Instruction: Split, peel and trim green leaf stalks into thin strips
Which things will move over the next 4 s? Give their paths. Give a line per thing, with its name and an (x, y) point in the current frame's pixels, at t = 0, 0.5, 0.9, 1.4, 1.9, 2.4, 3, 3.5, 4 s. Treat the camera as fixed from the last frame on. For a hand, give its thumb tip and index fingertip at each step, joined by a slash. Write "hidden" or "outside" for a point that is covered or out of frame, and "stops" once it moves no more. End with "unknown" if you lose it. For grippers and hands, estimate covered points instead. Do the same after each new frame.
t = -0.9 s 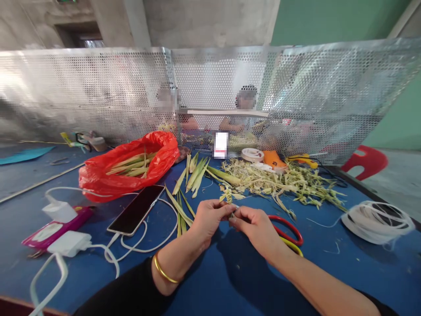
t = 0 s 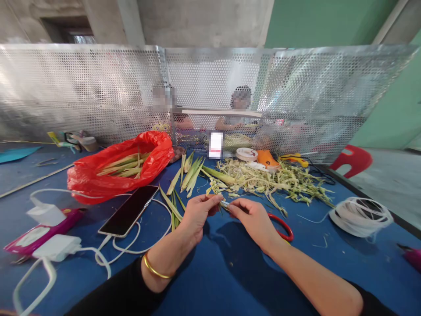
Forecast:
small folded leaf bundle: (222, 206) (224, 211) (224, 207) (225, 211) (224, 210) (222, 210) (224, 211) (231, 212) (235, 206)
left hand: (224, 195)/(219, 202) (230, 200)/(224, 206) (226, 196)/(223, 201) (227, 200)/(225, 205) (228, 201)/(225, 205) (225, 200)/(223, 205) (227, 201)/(224, 206) (239, 212)/(236, 218) (241, 218)/(238, 223)
right hand: (228, 205)/(229, 213) (224, 211)/(227, 219) (224, 208)/(224, 217) (225, 211)/(230, 221) (225, 212)/(230, 225) (224, 215)/(228, 228) (228, 211)/(233, 223) (229, 205)/(232, 210) (235, 199)/(236, 204)

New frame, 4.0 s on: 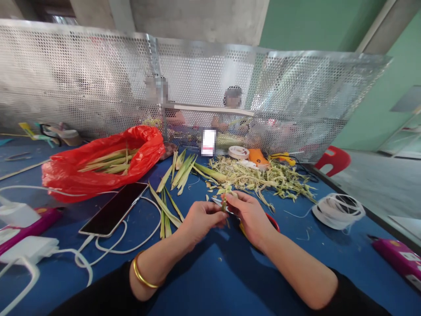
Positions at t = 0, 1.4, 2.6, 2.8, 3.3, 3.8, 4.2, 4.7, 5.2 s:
small folded leaf bundle: (225, 204) (280, 177) hidden hidden hidden hidden hidden hidden hidden
pale green leaf strip: hidden hidden hidden (146, 219) (146, 219) (143, 225) (162, 201) (174, 218) (202, 198)
left hand: (230, 215)/(227, 220) (232, 217)/(229, 220) (224, 204)/(221, 216) (206, 191)/(206, 193) (150, 180)/(153, 182) (152, 188)/(150, 197) (175, 185)/(170, 207) (180, 188)/(188, 195) (177, 179)/(179, 176)
right hand: (225, 196)/(226, 202) (273, 171)/(272, 174) (250, 178)/(249, 178) (233, 196)/(232, 197) (232, 200)/(232, 203) (191, 224)/(194, 223) (197, 207)/(197, 215) (198, 230)/(198, 239) (212, 205)/(210, 210)

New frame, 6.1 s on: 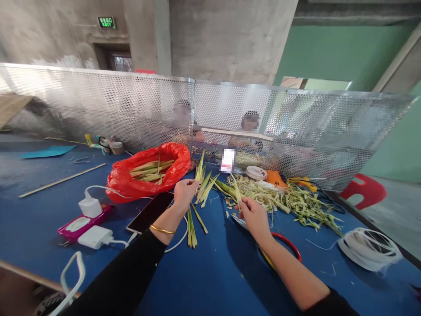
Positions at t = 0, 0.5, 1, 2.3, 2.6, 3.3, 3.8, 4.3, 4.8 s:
pale green leaf strip: (237, 193) (227, 200) (227, 197) (231, 199) stops
bunch of long green leaf strips: hidden hidden hidden (219, 205) (221, 205) (245, 186) (228, 202) (237, 194) (237, 204)
right hand: (240, 202)/(235, 203) (226, 215)/(224, 204) (225, 219)/(222, 209) (221, 220)/(219, 225) (224, 217)/(220, 223) (246, 208)/(241, 208) (232, 219)/(231, 221) (240, 212)/(239, 216) (250, 206)/(248, 212)

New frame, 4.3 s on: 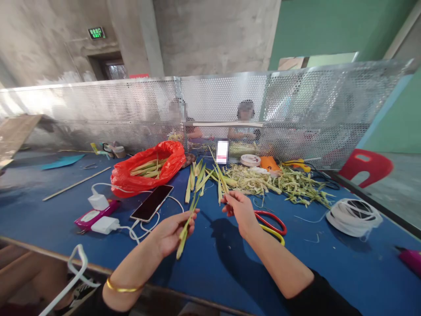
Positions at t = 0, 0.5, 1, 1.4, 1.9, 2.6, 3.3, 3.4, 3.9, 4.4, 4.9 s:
bunch of long green leaf strips: (222, 179) (223, 188) (219, 180) (226, 183) (228, 185) (242, 206) (238, 201) (234, 204) (222, 208) (229, 192) (223, 196)
left hand: (193, 214)/(198, 213) (225, 180)/(226, 176) (223, 178)/(224, 173) (232, 183)/(232, 179) (235, 184)/(235, 181) (252, 210)/(255, 209) (243, 194)/(247, 208) (242, 190)/(248, 204) (240, 188)/(245, 192) (239, 190)/(237, 193) (237, 192)/(237, 197)
right hand: (224, 194)/(225, 198) (234, 189)/(234, 194) (238, 187)/(228, 192) (246, 188)/(228, 189) (247, 188)/(232, 189) (249, 176)/(245, 180) (257, 173)/(256, 179) (252, 176)/(254, 184) (241, 183)/(246, 191) (239, 184)/(239, 186) (237, 185)/(237, 186)

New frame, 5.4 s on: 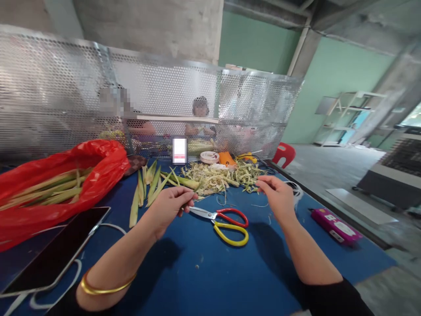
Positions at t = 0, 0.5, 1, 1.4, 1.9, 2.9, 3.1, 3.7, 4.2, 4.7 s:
scissors with red and yellow handles: (220, 222) (220, 222) (220, 222) (220, 222) (220, 222) (237, 228) (285, 234) (269, 213) (255, 219) (254, 236)
bunch of long green leaf strips: (184, 204) (190, 239) (212, 239) (210, 238) (208, 239) (184, 239) (184, 239) (184, 240) (158, 219) (170, 219)
thin white string: (261, 205) (260, 200) (260, 195) (260, 192) (255, 202) (234, 197) (231, 198) (228, 200) (183, 215) (194, 201)
left hand: (197, 195)/(197, 200) (217, 200)/(219, 205) (233, 202)/(236, 204) (232, 199)/(235, 202) (234, 203)/(237, 207) (209, 196)/(212, 197) (209, 196)/(212, 197) (210, 198)/(213, 199) (195, 181)/(196, 185) (197, 181)/(201, 183)
right hand: (260, 181)/(257, 179) (257, 201)/(256, 206) (254, 215)/(251, 217) (264, 190)/(263, 195) (236, 223)/(232, 222) (252, 246)/(235, 219) (285, 242)/(274, 231) (266, 211)/(264, 214) (252, 220)/(254, 221) (198, 190)/(198, 194)

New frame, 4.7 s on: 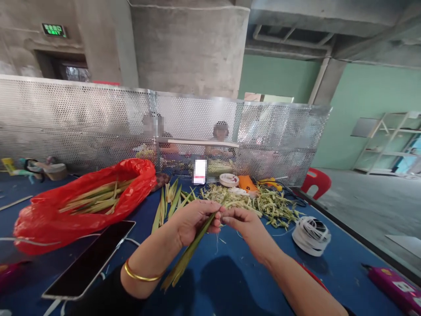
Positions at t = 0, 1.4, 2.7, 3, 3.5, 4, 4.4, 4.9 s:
bunch of long green leaf strips: (192, 246) (205, 226) (201, 217) (198, 218) (188, 222) (186, 222) (209, 214) (199, 228)
thin white string: (218, 230) (236, 230) (231, 232) (226, 229) (220, 239) (220, 237) (233, 229) (233, 246)
left hand: (220, 207)/(224, 210) (232, 234)/(236, 241) (226, 218)/(228, 220) (223, 211)/(227, 215) (218, 211)/(222, 215) (218, 214)/(219, 218) (225, 215)/(228, 218) (220, 244)/(223, 253)
right hand: (222, 218)/(221, 221) (235, 214)/(239, 221) (227, 221)/(231, 228) (226, 217)/(227, 226) (226, 228)/(221, 235) (223, 236)/(220, 245) (244, 204)/(248, 210) (229, 225)/(233, 237)

